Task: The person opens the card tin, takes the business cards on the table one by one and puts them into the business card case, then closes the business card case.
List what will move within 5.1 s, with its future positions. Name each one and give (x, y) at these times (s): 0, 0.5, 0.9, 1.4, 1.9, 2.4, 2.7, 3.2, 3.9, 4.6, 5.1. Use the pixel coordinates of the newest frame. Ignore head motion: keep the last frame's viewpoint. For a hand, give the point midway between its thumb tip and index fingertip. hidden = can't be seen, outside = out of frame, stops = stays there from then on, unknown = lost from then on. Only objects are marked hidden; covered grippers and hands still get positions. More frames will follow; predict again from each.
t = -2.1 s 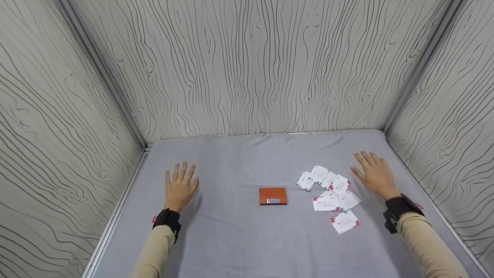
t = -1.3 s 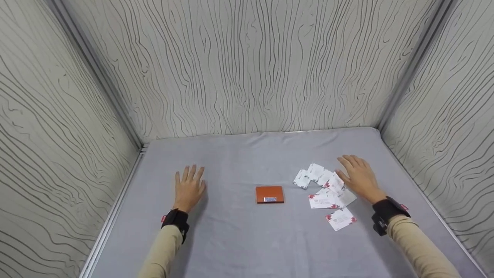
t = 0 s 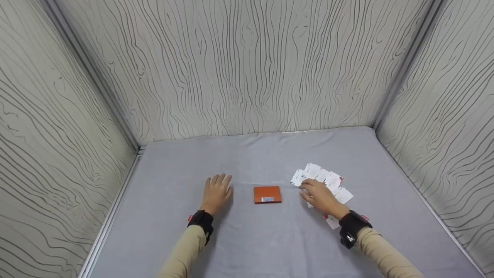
left hand: (237, 188) (246, 190) (256, 196) (263, 203) (264, 204) (263, 206) (263, 204) (263, 199) unknown
right hand: (306, 196) (293, 201) (288, 204) stops

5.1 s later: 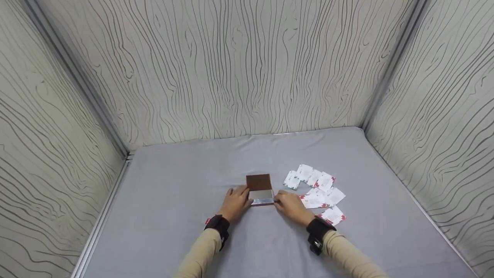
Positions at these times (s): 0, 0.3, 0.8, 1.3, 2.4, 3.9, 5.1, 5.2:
white business card with red flowers: (312, 201) (312, 201) (312, 201) (312, 201) (312, 201) (310, 201) (283, 187) (280, 187)
right hand: (281, 209) (280, 209) (281, 209) (284, 208) (313, 203) (320, 202) (294, 188) (291, 188)

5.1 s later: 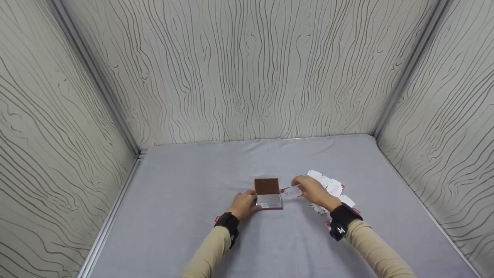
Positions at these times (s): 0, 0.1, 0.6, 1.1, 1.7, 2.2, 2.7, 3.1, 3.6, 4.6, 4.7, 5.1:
white business card with red flowers: (292, 192) (288, 192) (271, 192) (268, 195) (268, 198) stops
right hand: (302, 193) (299, 193) (283, 194) (280, 197) (276, 203) (276, 206) (275, 206) (275, 207) (276, 209) (304, 211) (308, 211) (324, 216)

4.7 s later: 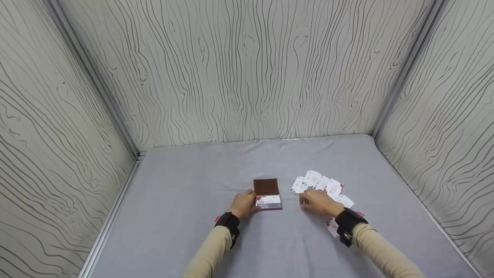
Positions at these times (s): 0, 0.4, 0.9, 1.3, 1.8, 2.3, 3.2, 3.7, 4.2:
white business card with red flowers: (333, 229) (333, 229) (333, 229) (341, 228) (339, 226) (329, 215) (295, 199) (282, 196) (270, 194)
right hand: (307, 212) (323, 215) (338, 228) (340, 231) (340, 227) (333, 212) (302, 200) (294, 199) (285, 196)

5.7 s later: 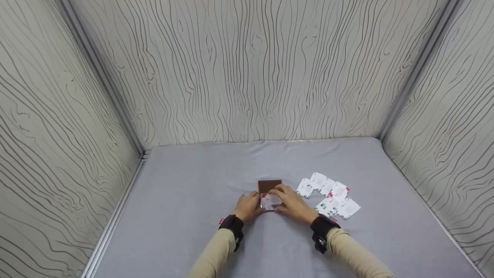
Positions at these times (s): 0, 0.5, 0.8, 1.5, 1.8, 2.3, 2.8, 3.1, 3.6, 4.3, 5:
right hand: (278, 207) (278, 208) (278, 209) (278, 210) (277, 211) (279, 212) (285, 210) (294, 207) (316, 206) (335, 198) (345, 199)

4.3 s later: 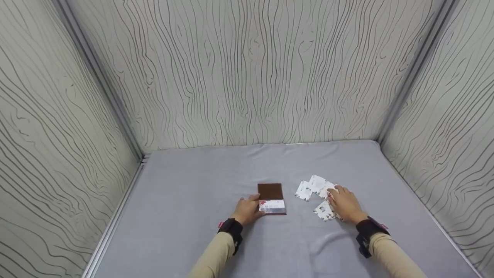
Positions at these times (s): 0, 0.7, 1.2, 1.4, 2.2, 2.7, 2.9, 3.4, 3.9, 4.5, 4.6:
white business card with red flowers: (337, 194) (336, 194) (336, 196) (336, 196) (338, 196) (337, 195) (337, 196) (337, 198) (325, 196) (311, 195) (310, 195)
right hand: (334, 201) (344, 202) (344, 203) (344, 203) (345, 204) (347, 198) (346, 196) (341, 194) (332, 194) (320, 193) (319, 193)

